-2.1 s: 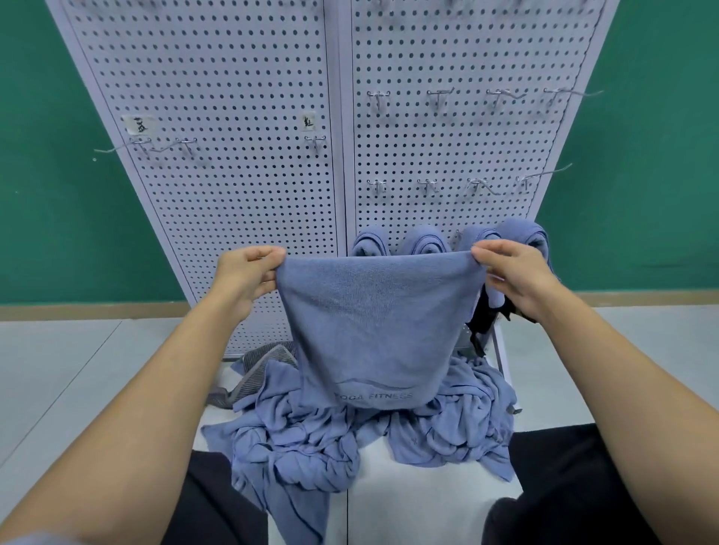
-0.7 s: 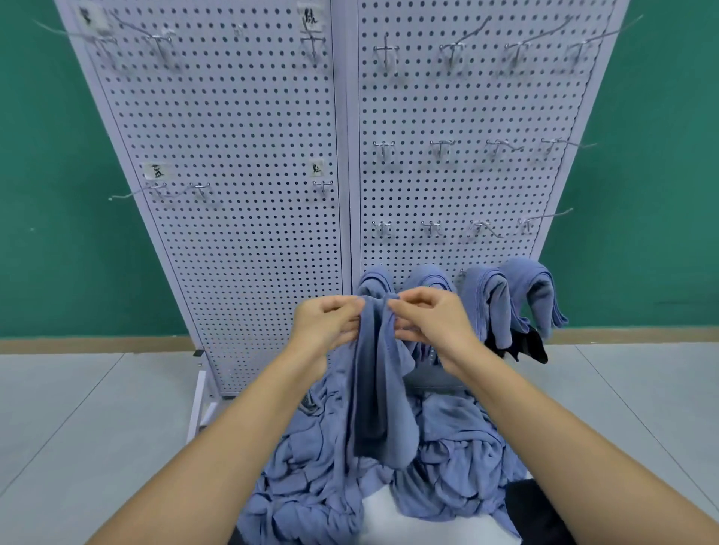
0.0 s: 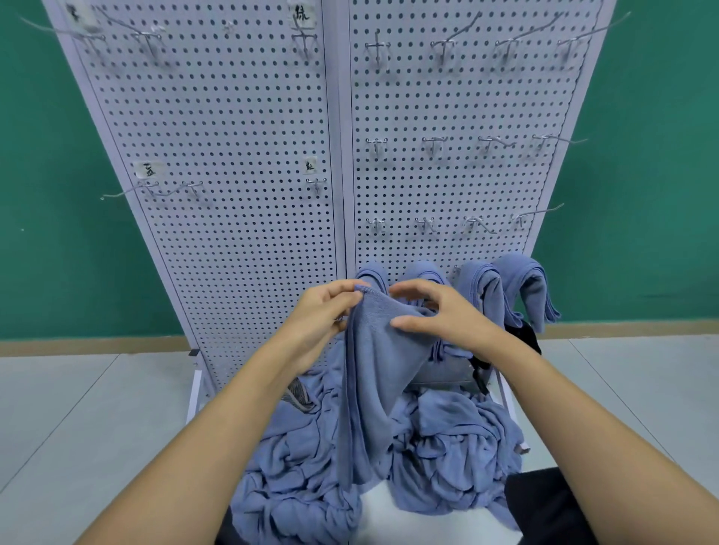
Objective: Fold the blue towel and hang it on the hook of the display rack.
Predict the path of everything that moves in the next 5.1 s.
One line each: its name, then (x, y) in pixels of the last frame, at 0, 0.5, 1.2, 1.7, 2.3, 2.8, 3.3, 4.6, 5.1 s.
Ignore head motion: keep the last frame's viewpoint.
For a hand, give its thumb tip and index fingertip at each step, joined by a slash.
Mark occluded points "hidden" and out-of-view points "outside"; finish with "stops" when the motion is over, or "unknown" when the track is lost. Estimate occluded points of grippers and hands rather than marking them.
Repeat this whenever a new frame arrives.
blue towel: (377, 376) (390, 373) (379, 388) (378, 360) (408, 339) (456, 269) (584, 210) (568, 215) (548, 235)
left hand: (361, 297)/(376, 292) (366, 325)/(366, 326) (378, 291)/(372, 316) (373, 308)/(379, 283) (378, 340)/(369, 320) (411, 289)/(412, 271) (547, 204)/(546, 207) (554, 232)/(532, 210) (406, 297)/(402, 304)
right hand: (387, 321)/(385, 292) (393, 310)/(390, 310) (388, 292)/(380, 303) (385, 317)/(385, 285) (404, 273)/(434, 275) (527, 245)/(536, 259) (568, 227)/(568, 196) (569, 235)/(576, 212) (470, 321)/(466, 300)

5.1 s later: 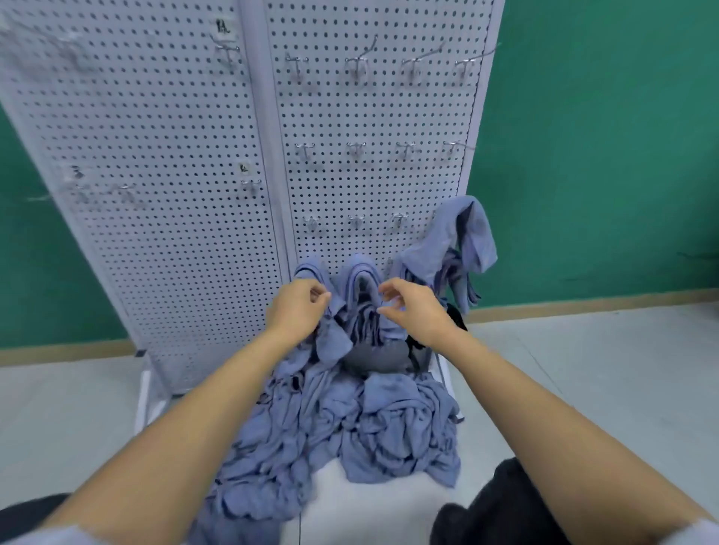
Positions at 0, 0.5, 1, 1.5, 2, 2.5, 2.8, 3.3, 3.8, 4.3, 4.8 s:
blue towel: hidden (239, 427) (229, 427) (233, 409) (256, 350) (325, 367) (314, 325) (326, 322) (335, 322) (326, 337) (321, 335)
left hand: (326, 290)/(325, 297) (214, 421)/(216, 431) (206, 449)/(201, 448) (226, 375)/(229, 383) (250, 317)/(247, 315) (288, 297)/(287, 287) (288, 322)/(293, 347) (302, 299)/(323, 315) (274, 292)/(283, 304) (243, 288)/(249, 287) (227, 282)/(233, 285)
right hand: (379, 308)/(378, 290) (279, 428)/(281, 416) (245, 436)/(246, 427) (245, 391)/(244, 370) (263, 322)/(270, 320) (308, 300)/(300, 302) (319, 262)/(308, 263) (329, 248)/(317, 250) (366, 256)/(355, 259) (394, 265)/(382, 274) (399, 274)/(398, 278)

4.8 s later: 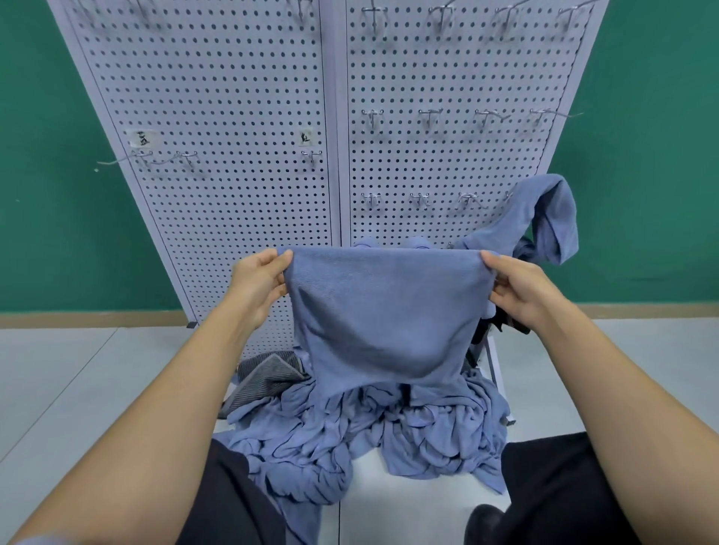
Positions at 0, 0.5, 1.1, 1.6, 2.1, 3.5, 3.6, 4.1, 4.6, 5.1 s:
blue towel: (388, 317) (381, 328) (369, 319) (370, 336) (373, 346) (395, 244) (403, 234) (427, 293) (425, 268) (459, 240)
left hand: (292, 254)/(298, 257) (293, 264)/(293, 266) (278, 278)/(281, 288) (316, 264)/(320, 266) (377, 263)/(381, 265) (375, 316)/(378, 345) (362, 309)/(391, 328) (327, 281)/(335, 263) (328, 277)/(329, 288) (375, 274)/(368, 270)
right hand: (478, 255)/(478, 260) (471, 270)/(472, 263) (465, 277)/(471, 284) (422, 261)/(422, 257) (388, 269)/(372, 266) (418, 148)/(431, 174) (453, 121)/(455, 144) (519, 256)/(512, 244) (506, 247)/(512, 255) (522, 168)/(542, 181)

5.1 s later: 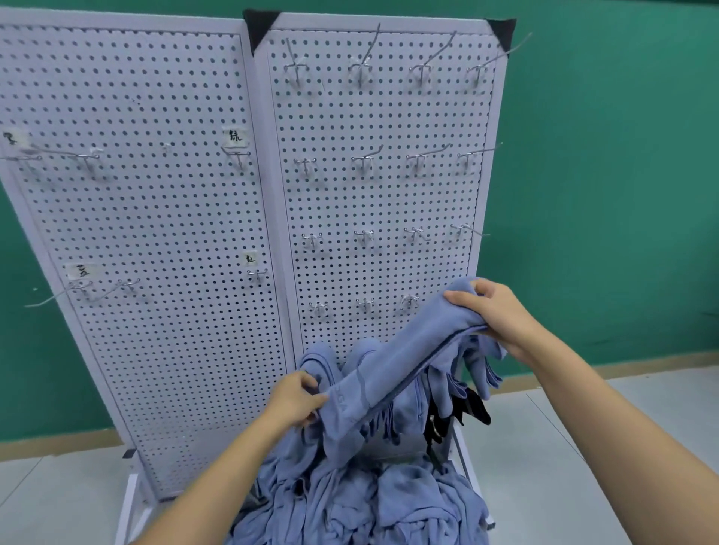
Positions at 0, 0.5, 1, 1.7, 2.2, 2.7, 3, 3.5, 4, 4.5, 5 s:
blue towel: (399, 357) (410, 279) (444, 303) (434, 298) (424, 312) (418, 311) (413, 310) (422, 308) (418, 313) stops
blue towel: hidden hidden hidden hidden hidden hidden hidden hidden hidden (332, 528) (322, 510)
left hand: (323, 393)/(316, 389) (446, 335)/(385, 297) (411, 311)/(414, 296) (398, 306)/(396, 287) (405, 322)/(404, 295) (399, 323)/(401, 294) (398, 321)/(401, 296) (413, 313)/(415, 287) (402, 343)/(396, 319) (306, 500)/(310, 498) (307, 497)/(308, 490)
right hand: (443, 292)/(463, 302) (420, 242)/(436, 250) (473, 279)/(482, 276) (464, 273)/(473, 270) (437, 339)/(439, 317) (439, 315)/(435, 310) (437, 312)/(439, 310) (446, 313)/(432, 293) (438, 346)/(440, 319) (360, 515)/(356, 513) (339, 501)/(336, 499)

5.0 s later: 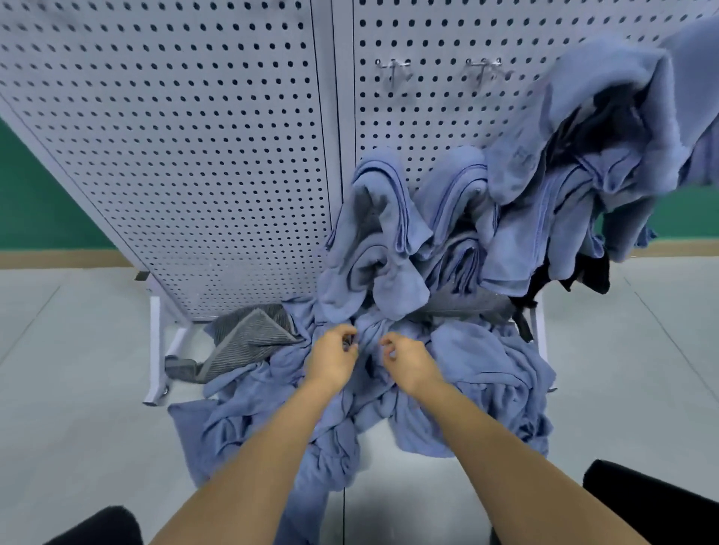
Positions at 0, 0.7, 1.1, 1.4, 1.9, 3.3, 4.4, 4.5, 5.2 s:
blue towel: (368, 360) (378, 371) (384, 384) (356, 402) (380, 382) (393, 405) (334, 391) (336, 399) (395, 385)
left hand: (352, 346)/(353, 338) (369, 346)/(363, 355) (386, 238)/(393, 256) (375, 282)/(364, 283) (379, 258)/(407, 247) (359, 259)/(401, 267) (331, 253)/(355, 268) (320, 234)/(366, 275) (374, 340)/(407, 382)
right hand: (391, 354)/(385, 350) (415, 369)/(408, 364) (409, 309)/(406, 292) (450, 224)/(455, 240) (449, 215)/(458, 245) (378, 255)/(363, 235) (369, 296)/(388, 332) (412, 213)/(368, 240) (517, 146)/(410, 154)

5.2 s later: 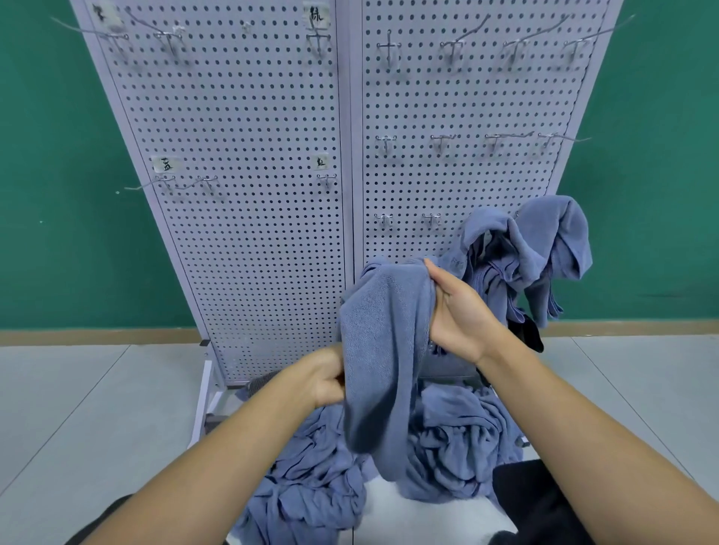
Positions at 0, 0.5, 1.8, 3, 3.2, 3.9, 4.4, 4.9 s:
blue towel: (384, 360) (406, 367) (409, 299) (378, 310) (375, 337) (381, 363) (383, 359) (390, 375)
left hand: (375, 350)/(390, 359) (340, 286)/(364, 294) (303, 212)/(302, 205) (263, 239)/(275, 248) (275, 271)/(279, 273) (369, 281)/(378, 283) (364, 283)/(377, 284) (381, 312)/(375, 299)
right hand: (421, 262)/(387, 264) (464, 257)/(440, 262) (514, 207)/(530, 212) (498, 232)/(501, 246) (470, 256)/(474, 268) (378, 288)/(378, 287) (397, 301)/(398, 263) (384, 311)/(395, 309)

